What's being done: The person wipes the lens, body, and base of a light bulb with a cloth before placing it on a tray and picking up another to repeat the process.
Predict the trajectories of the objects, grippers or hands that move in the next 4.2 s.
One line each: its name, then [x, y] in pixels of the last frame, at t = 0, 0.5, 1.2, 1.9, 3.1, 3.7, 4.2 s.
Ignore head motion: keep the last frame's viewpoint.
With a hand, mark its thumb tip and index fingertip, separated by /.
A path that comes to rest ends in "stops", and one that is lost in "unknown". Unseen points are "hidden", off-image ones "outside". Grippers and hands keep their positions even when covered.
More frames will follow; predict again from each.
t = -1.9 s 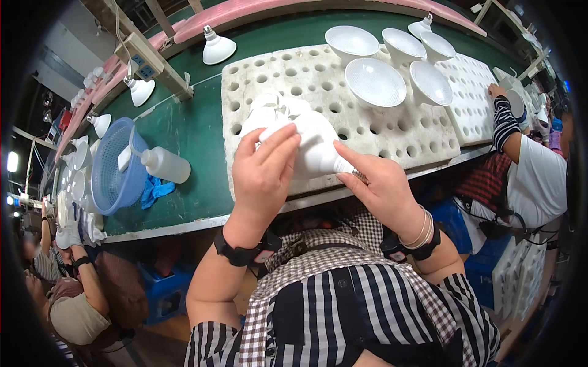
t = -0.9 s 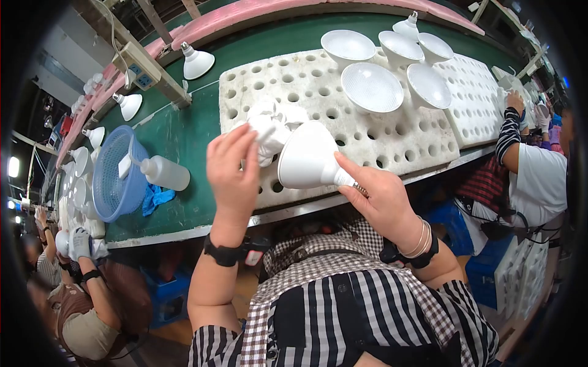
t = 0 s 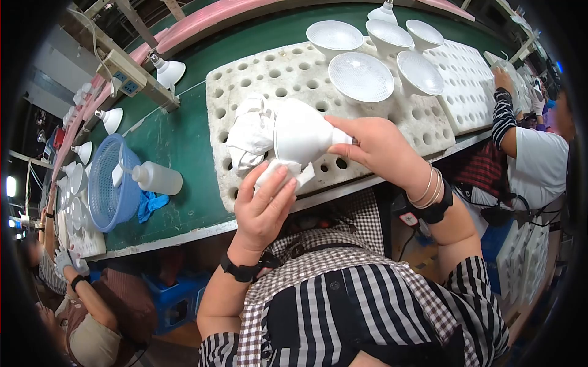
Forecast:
white light bulb: [303, 132] [294, 149] [292, 180] [300, 169] [288, 161] [289, 160] [285, 157]
small white sponge: [289, 172] [286, 113] [293, 145] hidden [242, 137] hidden hidden
left hand: [286, 191]/[289, 177] [270, 118]/[277, 107] [275, 144]/[284, 138] [272, 136]/[280, 123] [243, 151]/[243, 134] [283, 165]/[288, 150] [285, 177]/[278, 150]
right hand: [332, 150]/[324, 123] [327, 165]/[316, 130] [326, 162]/[316, 149] [323, 184]/[326, 156] [318, 167]/[324, 150] [308, 176]/[322, 158] [285, 194]/[285, 156]

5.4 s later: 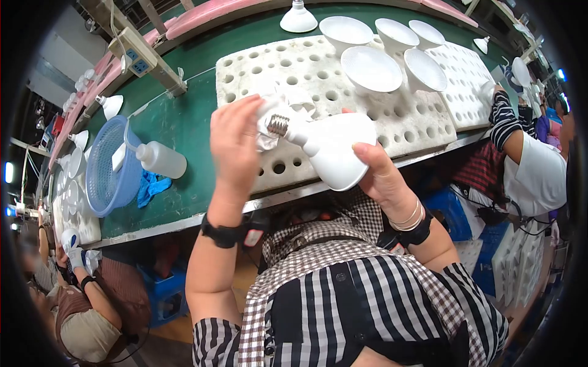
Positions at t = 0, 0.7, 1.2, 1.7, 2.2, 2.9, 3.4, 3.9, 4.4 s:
white light bulb: [334, 147] [338, 147] [348, 151] [341, 157] [347, 137] [341, 133] [403, 143] [394, 141] [385, 142]
small white sponge: [263, 110] [259, 111] [255, 104] [271, 125] [272, 108] hidden hidden [360, 106] [299, 96]
left hand: [258, 118]/[265, 100] [256, 128]/[261, 110] [253, 120]/[257, 101] [282, 126]/[285, 112] [282, 113]/[281, 101] [282, 110]/[285, 98] [354, 140]/[359, 116] [337, 128]/[354, 101] [292, 111]/[289, 93]
right hand: [354, 144]/[341, 116] [354, 146]/[348, 115] [368, 149]/[356, 115] [377, 133]/[333, 128] [352, 177]/[376, 103] [386, 120]/[338, 116] [447, 139]/[397, 126] [435, 131]/[389, 123] [427, 132]/[380, 122]

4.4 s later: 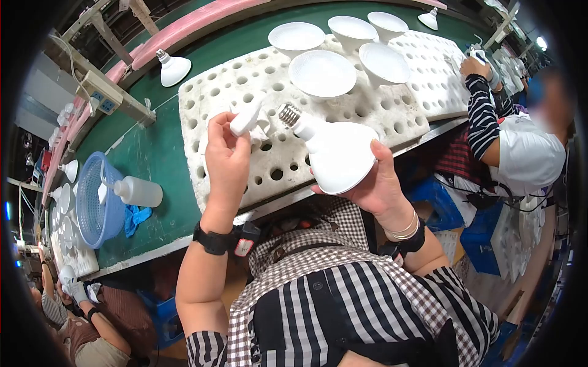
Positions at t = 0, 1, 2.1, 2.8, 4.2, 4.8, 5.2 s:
white light bulb: [336, 152] [311, 160] [313, 170] [321, 149] [321, 149] [326, 158] [312, 160]
small white sponge: [245, 118] [258, 119] [264, 146] [224, 114] [236, 118] [157, 115] [165, 150]
left hand: [241, 134]/[236, 117] [263, 122]/[261, 115] [277, 151]/[276, 138] [228, 114]/[240, 97] [246, 126]/[246, 106] [166, 118]/[160, 111] [186, 148]/[172, 125]
right hand: [377, 136]/[332, 130] [338, 149]/[308, 141] [347, 134]/[300, 148] [351, 151]/[335, 116] [360, 142]/[323, 120] [363, 129]/[315, 136] [346, 130]/[302, 138]

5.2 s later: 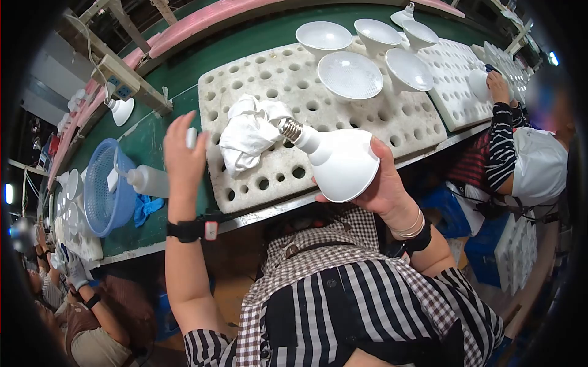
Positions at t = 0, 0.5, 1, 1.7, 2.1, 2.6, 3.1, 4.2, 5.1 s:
white light bulb: [339, 160] [329, 167] [316, 164] [328, 167] [340, 158] [336, 182] [336, 166] [323, 164] [321, 163]
white cloth: [251, 133] [276, 110] [261, 121] [289, 111] [251, 97] [353, 136] [250, 114] [289, 113] [264, 110]
left hand: [207, 139]/[193, 114] [264, 149]/[250, 118] [231, 107]/[249, 121] [263, 124]/[271, 124] [223, 108]/[242, 101] [319, 147]/[309, 129] [207, 93]/[230, 89] [264, 111]/[264, 105] [291, 152]/[279, 124]
right hand: [376, 132]/[329, 137] [363, 139]/[318, 135] [333, 167]/[324, 131] [335, 220]/[355, 112] [384, 150]/[344, 120] [372, 141]/[323, 138] [376, 131]/[316, 139] [356, 138]/[320, 136] [355, 137]/[317, 139]

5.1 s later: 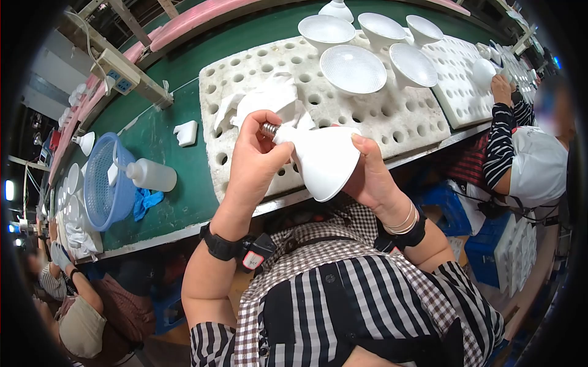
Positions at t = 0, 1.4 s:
white light bulb: [322, 158] [350, 135]
white cloth: [265, 103] [279, 108]
left hand: [291, 146]/[279, 117] [263, 116]/[264, 101]
right hand: [357, 132]/[318, 133] [400, 118]/[343, 112]

